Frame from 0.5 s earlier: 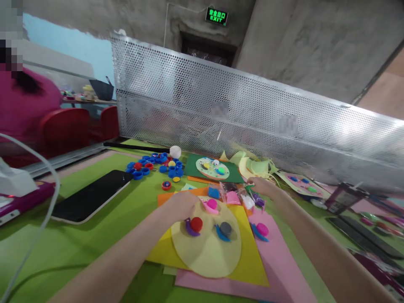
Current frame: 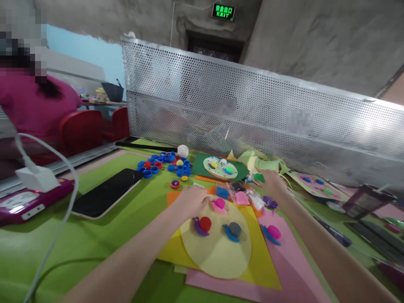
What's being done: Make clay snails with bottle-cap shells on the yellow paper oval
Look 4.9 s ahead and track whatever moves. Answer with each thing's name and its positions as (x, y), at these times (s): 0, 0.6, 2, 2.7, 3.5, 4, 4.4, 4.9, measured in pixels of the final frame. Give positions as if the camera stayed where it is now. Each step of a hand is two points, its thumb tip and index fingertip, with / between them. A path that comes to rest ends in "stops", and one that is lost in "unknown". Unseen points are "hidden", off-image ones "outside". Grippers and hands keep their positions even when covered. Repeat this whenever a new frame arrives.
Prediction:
plastic bag of green clay: (258, 178) (229, 214) (250, 237) (243, 221) (239, 215) (239, 217) stops
left hand: (211, 200)/(210, 194) (237, 211)/(229, 221) (242, 227)/(232, 233) (238, 216)/(234, 178) (204, 199)/(214, 182) (205, 200)/(213, 182) (212, 199)/(215, 184) (214, 197)/(217, 183)
right hand: (253, 179)/(254, 173) (241, 221)/(248, 213) (251, 241)/(247, 220) (253, 223)/(247, 211) (248, 217)/(248, 208) (248, 217)/(247, 209) stops

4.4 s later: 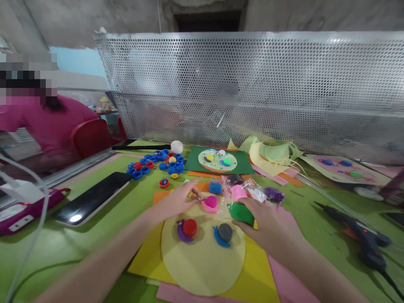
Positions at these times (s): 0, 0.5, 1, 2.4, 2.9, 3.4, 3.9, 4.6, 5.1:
plastic bag of green clay: (241, 213) (239, 213) (240, 214) (249, 212) (250, 211) (251, 210) stops
yellow sheet with paper oval and clay snails: (203, 247) (203, 247) (203, 247) (209, 248) (204, 255) stops
left hand: (200, 198)/(204, 180) (202, 195)/(207, 178) (201, 195)/(203, 176) (195, 201)/(199, 193) (186, 210)/(191, 203) (189, 212)/(197, 198) (191, 208)/(198, 196) (184, 203)/(193, 192) (184, 204)/(190, 199)
right hand: (238, 217)/(240, 208) (239, 216)/(241, 209) (241, 220)/(241, 210) (250, 215)/(253, 212) unknown

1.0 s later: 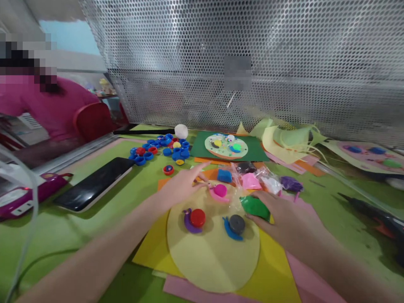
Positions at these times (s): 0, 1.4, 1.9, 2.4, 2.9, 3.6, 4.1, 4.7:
plastic bag of green clay: (254, 206) (262, 203) (263, 202) (265, 201) (265, 202) (270, 203) stops
dark blue hot glue gun: (382, 221) (382, 221) (382, 221) (382, 221) (382, 221) (382, 221) (389, 223) (348, 171)
yellow sheet with paper oval and clay snails: (213, 239) (218, 241) (213, 249) (215, 252) stops
left hand: (208, 183)/(210, 162) (202, 190)/(205, 181) (192, 199)/(197, 191) (195, 201)/(204, 186) (197, 197)/(205, 184) (190, 192)/(199, 180) (190, 193)/(196, 187) (196, 195)/(205, 183)
right hand: (253, 212)/(253, 200) (263, 206)/(266, 202) unknown

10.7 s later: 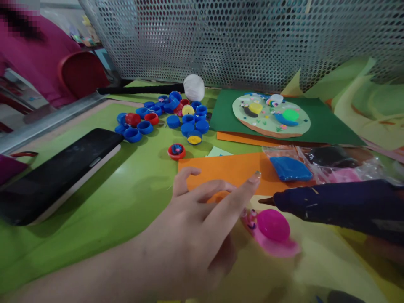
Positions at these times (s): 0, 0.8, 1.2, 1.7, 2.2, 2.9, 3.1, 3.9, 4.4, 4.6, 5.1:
yellow sheet with paper oval and clay snails: (297, 271) (297, 271) (297, 271) (297, 271) (297, 271) outside outside outside outside stops
left hand: (223, 228)/(257, 182) (217, 224)/(260, 174) (218, 219)/(247, 170) (225, 213)/(242, 159) (231, 222)/(258, 168) (216, 294)/(219, 178) (213, 286)/(216, 168) (212, 224)/(210, 150) (244, 232)/(243, 196) unknown

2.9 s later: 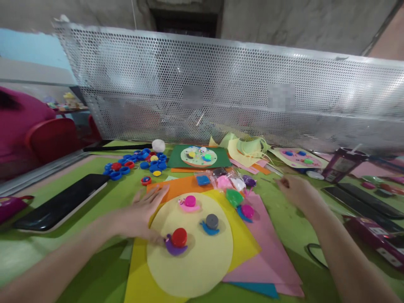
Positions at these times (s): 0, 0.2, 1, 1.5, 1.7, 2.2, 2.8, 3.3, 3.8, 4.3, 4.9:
plastic bag of green clay: (234, 198) (234, 198) (234, 198) (226, 190) (201, 190) (208, 191) (209, 198) (209, 203) (208, 207) (215, 204) (213, 207)
left hand: (164, 237)/(168, 189) (163, 234)/(167, 184) (163, 205)/(164, 177) (169, 194)/(173, 188) (183, 193)/(186, 198) (200, 191)/(198, 197) (197, 197)/(196, 204) (194, 202)/(190, 176) (198, 210)/(172, 161) (199, 209)/(182, 161) (198, 216)/(186, 165)
right hand: (273, 184)/(278, 187) (249, 205)/(252, 209) (242, 198)/(245, 200) (233, 196)/(228, 185) (213, 194)/(205, 183) (219, 196)/(209, 184) (207, 209)/(205, 187) (205, 214)/(203, 198) (206, 209)/(207, 210) (209, 206)/(216, 209) (209, 204)/(211, 209)

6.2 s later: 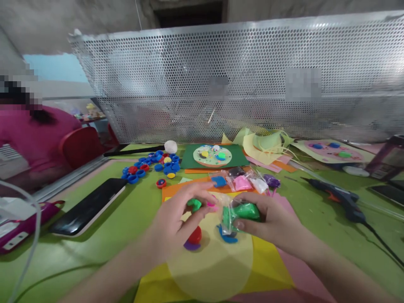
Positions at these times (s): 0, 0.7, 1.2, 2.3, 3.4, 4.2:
plastic bag of green clay: (239, 215) (239, 220) (239, 228) (242, 212) (234, 222) (238, 239)
small piece of green clay: (194, 205) (196, 220) (198, 226) (200, 228) (195, 220) (200, 230)
left hand: (206, 205)/(212, 187) (224, 224)/(181, 162) (220, 227)/(190, 167) (222, 223)/(226, 220) (219, 215)/(200, 232) (222, 231)/(201, 243)
right hand: (231, 223)/(229, 216) (229, 222)/(228, 219) (224, 237)/(225, 229) (229, 219)/(236, 216) (231, 218)/(225, 203) (232, 218)/(220, 225)

